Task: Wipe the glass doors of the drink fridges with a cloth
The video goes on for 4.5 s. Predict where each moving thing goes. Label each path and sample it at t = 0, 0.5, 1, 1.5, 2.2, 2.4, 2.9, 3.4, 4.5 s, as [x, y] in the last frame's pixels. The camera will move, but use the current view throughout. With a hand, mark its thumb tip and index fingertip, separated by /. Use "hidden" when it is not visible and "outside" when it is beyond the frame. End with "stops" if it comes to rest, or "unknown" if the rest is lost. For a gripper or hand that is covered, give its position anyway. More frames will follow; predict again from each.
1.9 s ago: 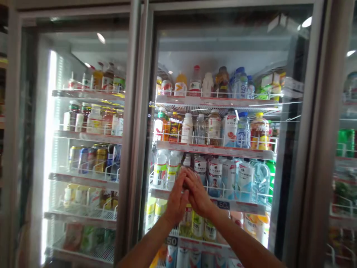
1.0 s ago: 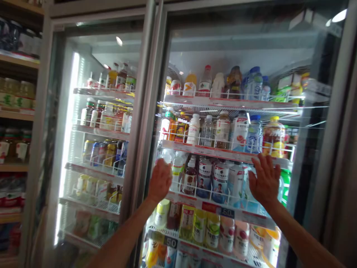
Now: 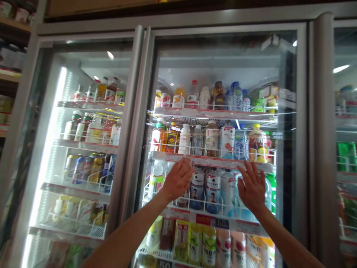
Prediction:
small whitish cloth: [187, 166] [189, 159] [157, 136] [174, 130] [178, 116] [191, 118] [226, 123] [264, 127] [204, 131]
left hand: [183, 174]/[189, 163] [186, 166]/[190, 155] [174, 150]/[174, 138] [180, 137]/[178, 126] [188, 122]/[187, 111] [213, 139]/[217, 128] [248, 140]/[252, 131] [272, 145]/[274, 135] [194, 129]/[195, 118]
right hand: [238, 179]/[238, 166] [239, 179]/[238, 166] [239, 178]/[238, 166] [239, 178]/[238, 166] [239, 178]/[237, 166] [241, 178]/[239, 165] [277, 174]/[284, 159] [313, 178]/[323, 161] [254, 146]/[258, 132]

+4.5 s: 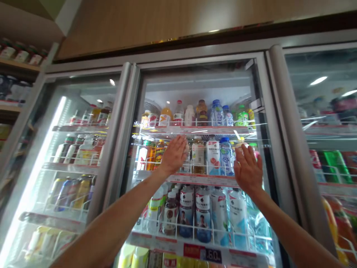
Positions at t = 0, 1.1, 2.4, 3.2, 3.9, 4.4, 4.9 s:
small whitish cloth: [184, 148] [162, 175] [158, 178] [178, 157] [175, 173] [173, 186] [136, 194]
left hand: [175, 147]/[176, 136] [160, 181]/[160, 168] [161, 184]/[163, 171] [179, 167]/[181, 154] [199, 173]/[205, 163] [166, 188]/[170, 174] [148, 206]/[149, 193]
right hand: [233, 161]/[234, 147] [224, 172]/[225, 157] [225, 171]/[225, 159] [225, 173]/[225, 159] [225, 173]/[225, 159] [225, 174]/[224, 161] [222, 183]/[226, 168]

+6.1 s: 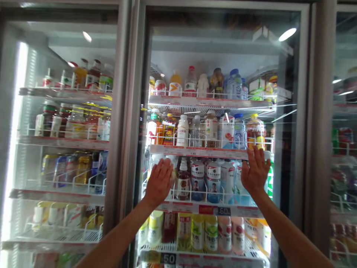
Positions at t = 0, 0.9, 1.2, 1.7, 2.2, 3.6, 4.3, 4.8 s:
small whitish cloth: [169, 173] [193, 156] [202, 150] [241, 139] [250, 158] [207, 191] [254, 188] [239, 187]
left hand: [172, 185]/[178, 174] [201, 172]/[207, 158] [199, 157]/[199, 140] [178, 166]/[176, 151] [180, 166]/[178, 151] [182, 192]/[182, 178] unknown
right hand: [244, 163]/[249, 149] [244, 163]/[249, 149] [211, 170]/[208, 154] [226, 149]/[225, 137] [223, 166]/[225, 152] [210, 204]/[206, 190] [238, 201]/[242, 188] [235, 202]/[236, 189]

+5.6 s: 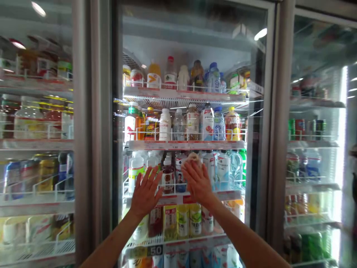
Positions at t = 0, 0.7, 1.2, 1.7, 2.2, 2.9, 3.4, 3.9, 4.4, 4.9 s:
small whitish cloth: [192, 161] [240, 131] [207, 105] [189, 80] [126, 100] [164, 209] [186, 201] [212, 169] [244, 187] [256, 197]
left hand: [163, 186]/[162, 172] [157, 144]/[152, 128] [155, 144]/[151, 129] [155, 146]/[152, 131] [108, 171]/[92, 151] [139, 219]/[138, 200] [159, 212]/[157, 196] [169, 207]/[165, 192] [183, 201]/[179, 185] [181, 202]/[178, 185]
right hand: [196, 174]/[192, 162] [231, 139]/[235, 126] [208, 116]/[203, 105] [175, 102]/[171, 89] [125, 122]/[115, 110] [167, 219]/[156, 213] [189, 212]/[178, 206] [207, 197]/[199, 187] [241, 195]/[235, 184] [245, 203]/[247, 194]

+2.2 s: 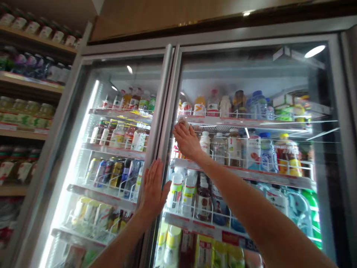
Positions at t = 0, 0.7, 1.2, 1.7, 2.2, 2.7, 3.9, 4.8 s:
small whitish cloth: [182, 125] [204, 236] [229, 236] [262, 205] [320, 246] outside [230, 207] [195, 185]
left hand: [167, 181]/[162, 164] [182, 237]/[183, 216] [199, 237]/[199, 218] [210, 236]/[208, 216] [226, 234]/[223, 213] [223, 235]/[221, 213] [193, 222]/[192, 202] [175, 221]/[177, 201]
right hand: [179, 142]/[173, 133] [208, 250]/[196, 238] [234, 253]/[220, 238] [257, 241]/[245, 223] [315, 258]/[302, 237] outside/[328, 260] [230, 225]/[220, 210] [194, 208]/[186, 194]

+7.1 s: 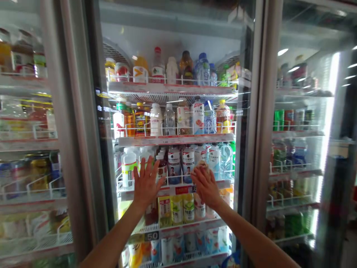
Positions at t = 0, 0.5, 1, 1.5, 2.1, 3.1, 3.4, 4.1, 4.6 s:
small whitish cloth: [201, 168] [244, 159] [217, 146] [205, 137] [183, 135] [123, 124] [114, 122] [156, 87] [167, 110]
left hand: [162, 175]/[158, 161] [161, 174]/[158, 161] [160, 175]/[157, 161] [153, 163]/[145, 148] [152, 164]/[146, 148] [105, 167]/[93, 149] [96, 160]/[81, 140] [118, 125]/[110, 106] [137, 135]/[128, 119]
right hand: [199, 178]/[192, 169] [228, 169]/[233, 159] [211, 158]/[211, 146] [199, 150]/[195, 139] [187, 146]/[180, 134] [119, 150]/[108, 138] [112, 149]/[98, 139] [150, 113]/[142, 99] [169, 120]/[159, 109]

